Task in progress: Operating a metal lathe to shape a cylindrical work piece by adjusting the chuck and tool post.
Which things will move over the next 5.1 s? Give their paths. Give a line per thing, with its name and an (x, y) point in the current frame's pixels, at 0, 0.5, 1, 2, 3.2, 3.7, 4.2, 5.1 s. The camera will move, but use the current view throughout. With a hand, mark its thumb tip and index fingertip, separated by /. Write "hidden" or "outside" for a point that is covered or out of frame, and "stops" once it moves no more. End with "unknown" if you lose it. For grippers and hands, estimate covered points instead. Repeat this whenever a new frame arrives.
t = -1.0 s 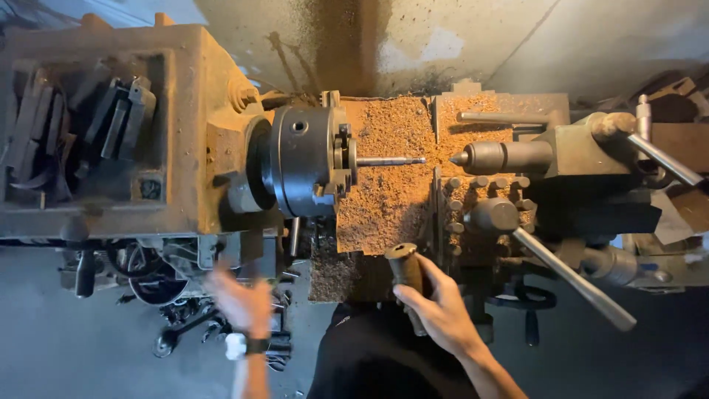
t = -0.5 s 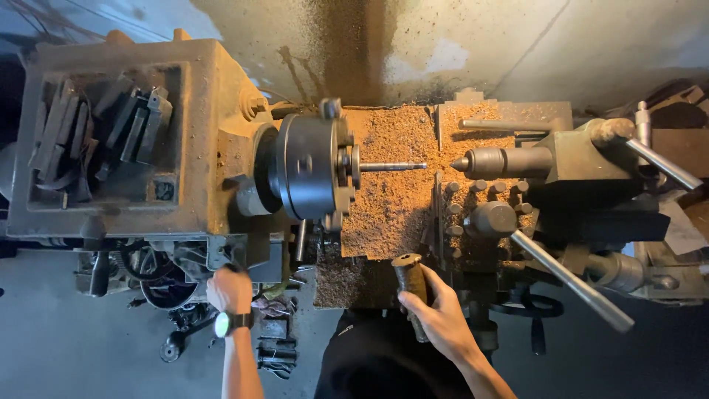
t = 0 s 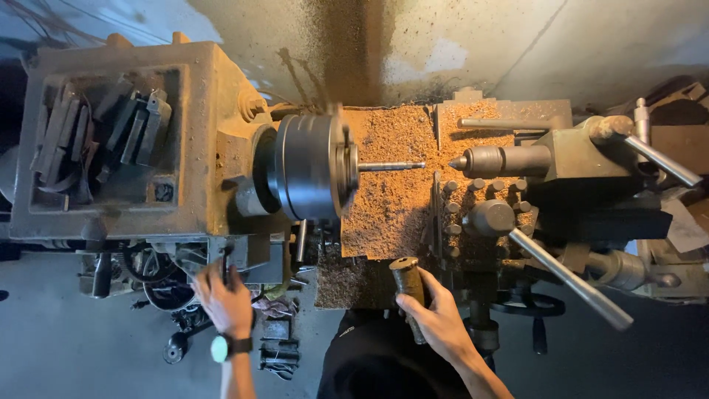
brass cylindrical tapping bar: (411, 294) (412, 293) (412, 292) (497, 190) (419, 118) (445, 127) (408, 284) (409, 291)
left hand: (237, 271)/(226, 261) (353, 265)/(348, 245) (348, 231)/(348, 216) (385, 236)/(381, 223) (400, 170)/(402, 165) (400, 189)/(405, 183) (223, 264)/(215, 272) (268, 261)/(259, 248)
right hand: (399, 298)/(402, 272) (402, 298)/(405, 272) (401, 297)/(406, 271) (474, 228)/(479, 168) (423, 143)/(416, 109) (445, 156)/(444, 112) (401, 299)/(404, 270) (402, 307)/(404, 279)

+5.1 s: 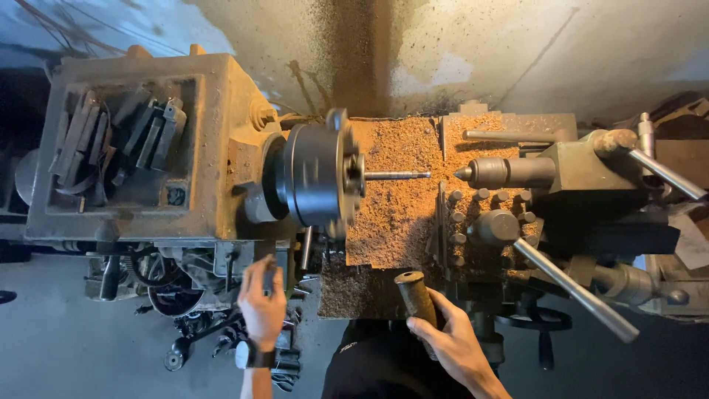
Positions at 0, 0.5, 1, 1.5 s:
brass cylindrical tapping bar: (418, 306) (419, 309) (420, 315) (439, 299)
left hand: (276, 271)/(267, 258) (307, 244)/(305, 229) (352, 217)/(341, 183) (364, 144)/(353, 124)
right hand: (410, 321)/(412, 294) (413, 325)/(415, 297) (407, 341)/(411, 307) (436, 331)/(438, 291)

